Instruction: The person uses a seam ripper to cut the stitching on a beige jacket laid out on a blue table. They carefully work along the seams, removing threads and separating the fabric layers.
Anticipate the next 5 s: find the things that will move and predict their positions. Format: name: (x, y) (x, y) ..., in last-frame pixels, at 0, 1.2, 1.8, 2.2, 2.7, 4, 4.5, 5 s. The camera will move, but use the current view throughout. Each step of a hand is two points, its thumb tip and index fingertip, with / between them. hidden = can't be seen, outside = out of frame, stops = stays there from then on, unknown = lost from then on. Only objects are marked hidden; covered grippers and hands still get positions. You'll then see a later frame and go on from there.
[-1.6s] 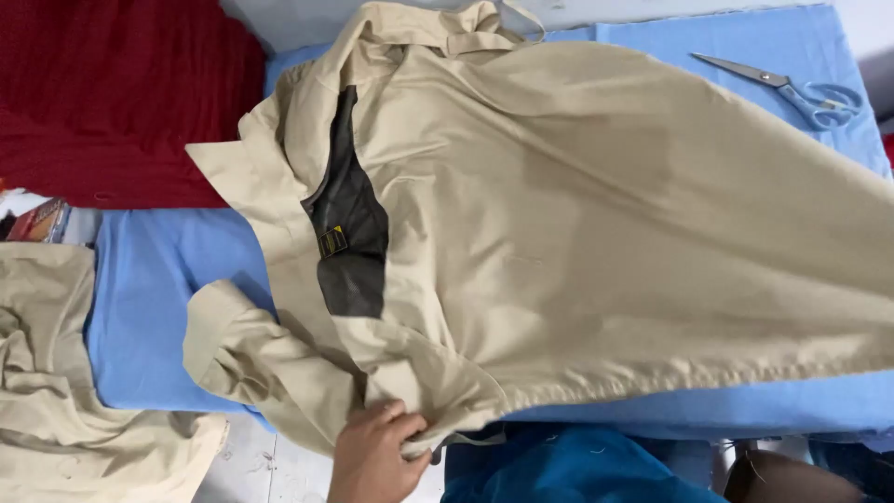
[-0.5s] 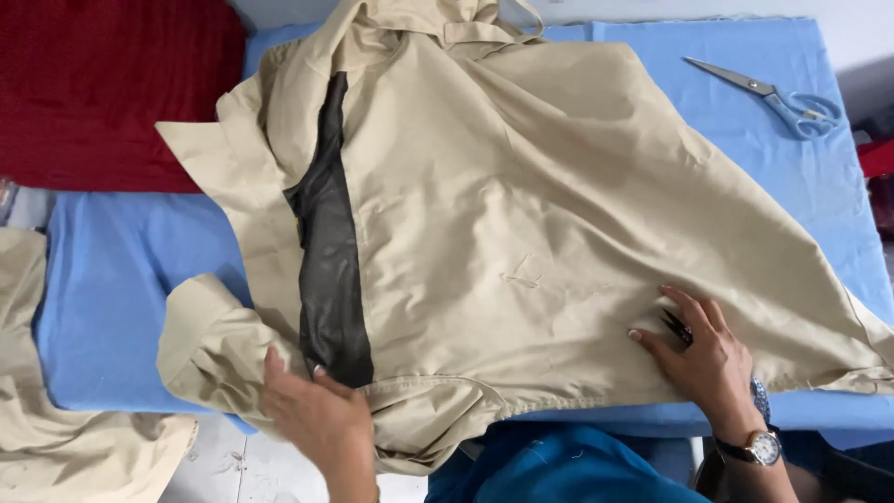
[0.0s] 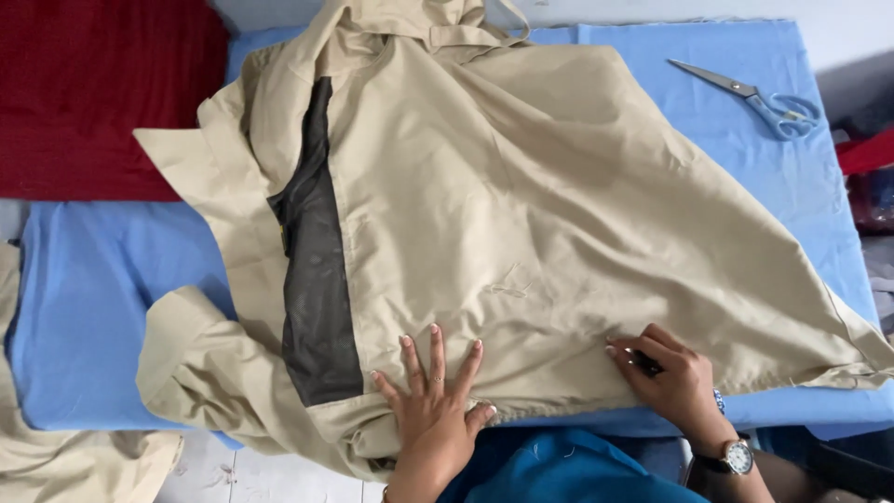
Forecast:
dark thread snips on a lanyard: (643, 362) (649, 296) (622, 300) (630, 294) (647, 302) hidden (400, 347) (409, 361)
left hand: (494, 407)/(477, 341) (462, 272)/(471, 274) (241, 451)/(259, 457) (289, 427)/(269, 420) (400, 341)/(395, 336) (361, 346)/(369, 348) (368, 338)/(370, 350) (349, 362)/(362, 373)
right hand: (616, 348)/(613, 347) (630, 280)/(629, 288) (589, 300)/(596, 272) (610, 292)/(603, 292) (616, 294)/(611, 288) (477, 486)/(500, 470) (397, 355)/(407, 343) (408, 369)/(414, 357)

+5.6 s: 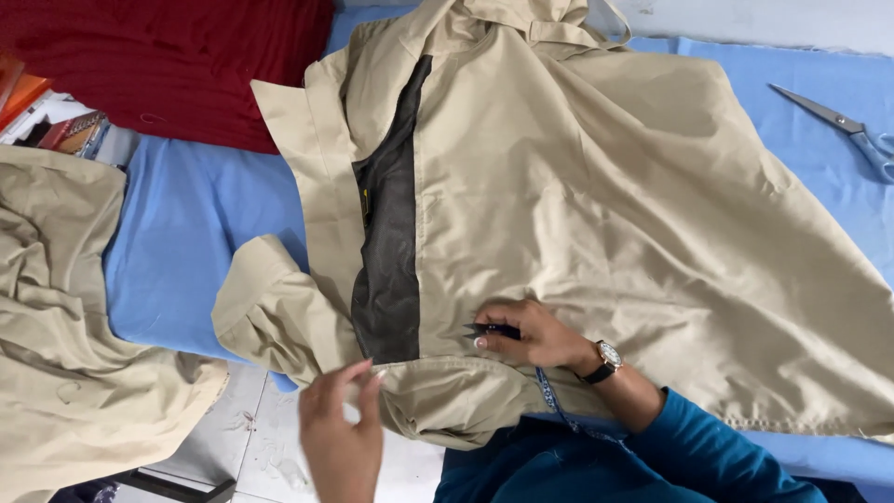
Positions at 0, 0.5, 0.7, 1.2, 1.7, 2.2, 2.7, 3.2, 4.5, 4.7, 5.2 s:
dark thread snips on a lanyard: (494, 330) (503, 320) (504, 318) (468, 399) (552, 335) (559, 336) (561, 335) (558, 339) (453, 211) (450, 205) (454, 222)
left hand: (378, 380)/(368, 368) (430, 303)/(428, 303) (397, 372)/(408, 372) (352, 448)/(333, 440) (480, 460)/(473, 425) (520, 404)/(508, 377) (478, 419)/(486, 407) (368, 457)/(337, 427) (424, 194)/(422, 202) (426, 195)/(426, 203) (384, 197)/(400, 206)
right hand: (478, 345)/(476, 341) (487, 330)/(483, 330) (488, 326)/(495, 333) (468, 407)/(440, 389) (539, 308)/(525, 328) (549, 306)/(543, 326) (550, 308)/(542, 329) (545, 309)/(541, 327) (443, 213)/(458, 209) (443, 208)/(460, 207) (441, 228)/(451, 222)

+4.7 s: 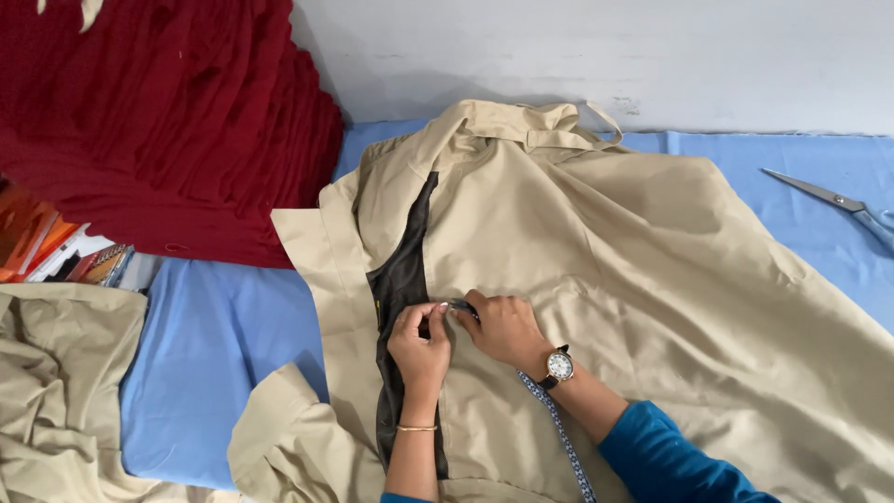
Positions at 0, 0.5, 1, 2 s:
dark thread snips on a lanyard: (465, 309) (470, 328) (487, 317) outside
left hand: (441, 303)/(441, 311) (399, 308)/(415, 316) (359, 309)/(374, 314) unknown
right hand: (458, 313)/(474, 309) (458, 336)/(467, 327) (475, 325)/(480, 326) (891, 325)/outside

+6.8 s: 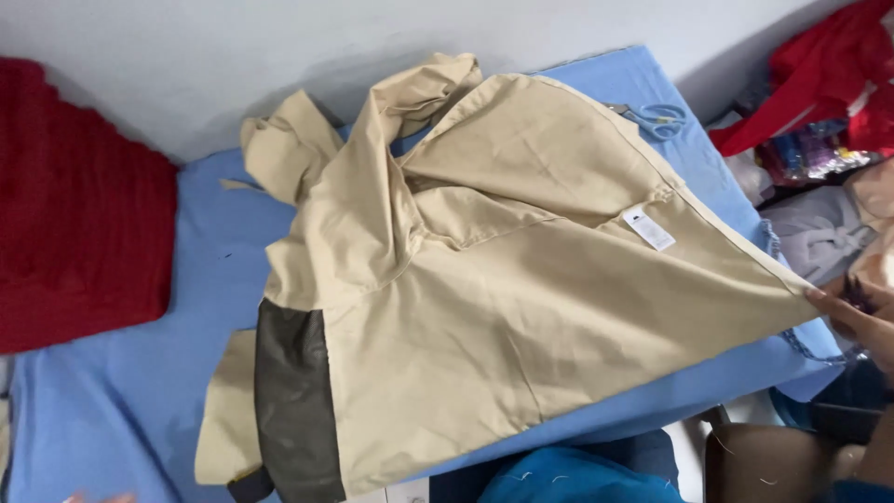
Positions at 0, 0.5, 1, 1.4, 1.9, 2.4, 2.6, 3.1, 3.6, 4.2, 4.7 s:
beige jacket with dark lining: (482, 286) (486, 297) (446, 310) stops
dark thread snips on a lanyard: (855, 295) (696, 299) (538, 304) (412, 307) (426, 292) (428, 296) (428, 294) (431, 293) (429, 295) (370, 345) (367, 344)
left hand: (140, 488)/(144, 459) (135, 470)/(159, 489) (346, 387)/(302, 353) (420, 386)/(338, 324) (395, 323)/(385, 318) (353, 335)/(360, 335) (352, 337)/(354, 338) (380, 344)/(366, 339) (346, 352)/(346, 356) stops

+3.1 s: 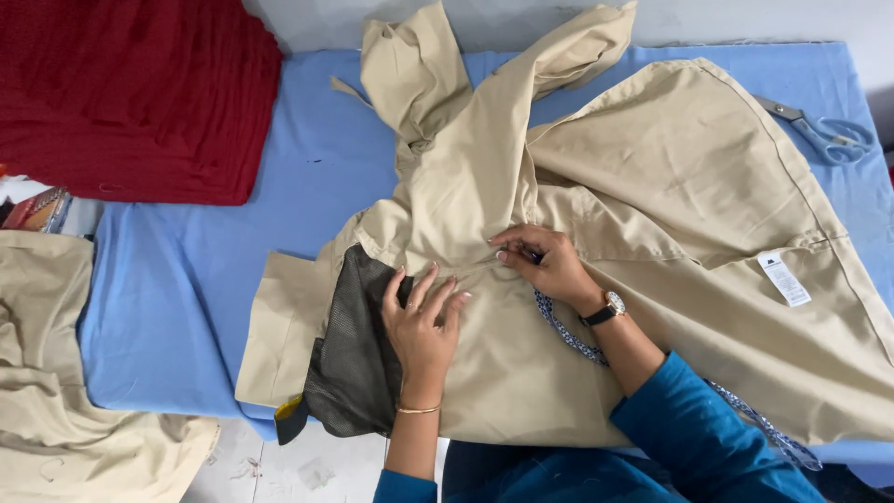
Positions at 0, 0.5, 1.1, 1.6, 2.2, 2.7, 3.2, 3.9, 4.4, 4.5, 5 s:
dark thread snips on a lanyard: (528, 253) (526, 255) (448, 287) (446, 285) (453, 286) (445, 289) (455, 285) stops
left hand: (459, 290)/(446, 280) (420, 287)/(419, 291) (415, 286)/(419, 292) (420, 289)/(423, 296) (415, 291)/(421, 300) (415, 292)/(422, 303) (392, 308)/(400, 310) (430, 306)/(432, 304) (426, 311)/(424, 314) (424, 312)/(422, 316) (441, 319)/(424, 301)
right hand: (500, 252)/(492, 240) (499, 251)/(492, 238) (452, 299)/(464, 291) (452, 288)/(464, 294) (455, 297)/(469, 292) (450, 296)/(462, 294) (455, 293)/(468, 290) stops

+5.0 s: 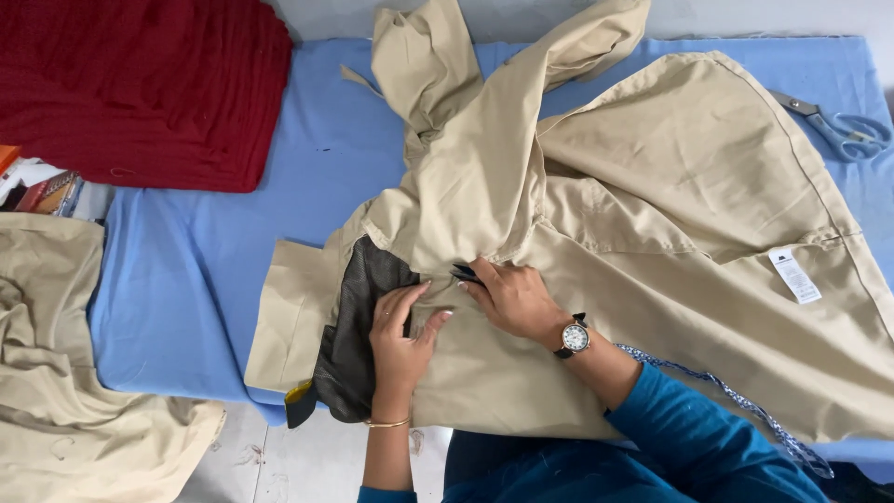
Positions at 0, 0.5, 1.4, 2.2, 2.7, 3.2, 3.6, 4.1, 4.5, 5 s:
dark thread snips on a lanyard: (467, 274) (469, 274) (470, 273) (470, 273) (469, 275) (487, 278) (481, 294) stops
left hand: (447, 308)/(430, 290) (413, 297)/(416, 301) (419, 312)/(405, 302) (413, 308)/(410, 309) (383, 359)/(395, 357) (347, 450)/(338, 451) (431, 310)/(417, 297) (431, 306)/(432, 301) (428, 308)/(429, 307) (429, 308)/(428, 310)
right hand: (466, 286)/(477, 276) (464, 285)/(477, 276) (466, 287)/(477, 275) (466, 286)/(477, 275) (468, 287)/(478, 271) (471, 285)/(487, 279) (471, 307)/(478, 288) stops

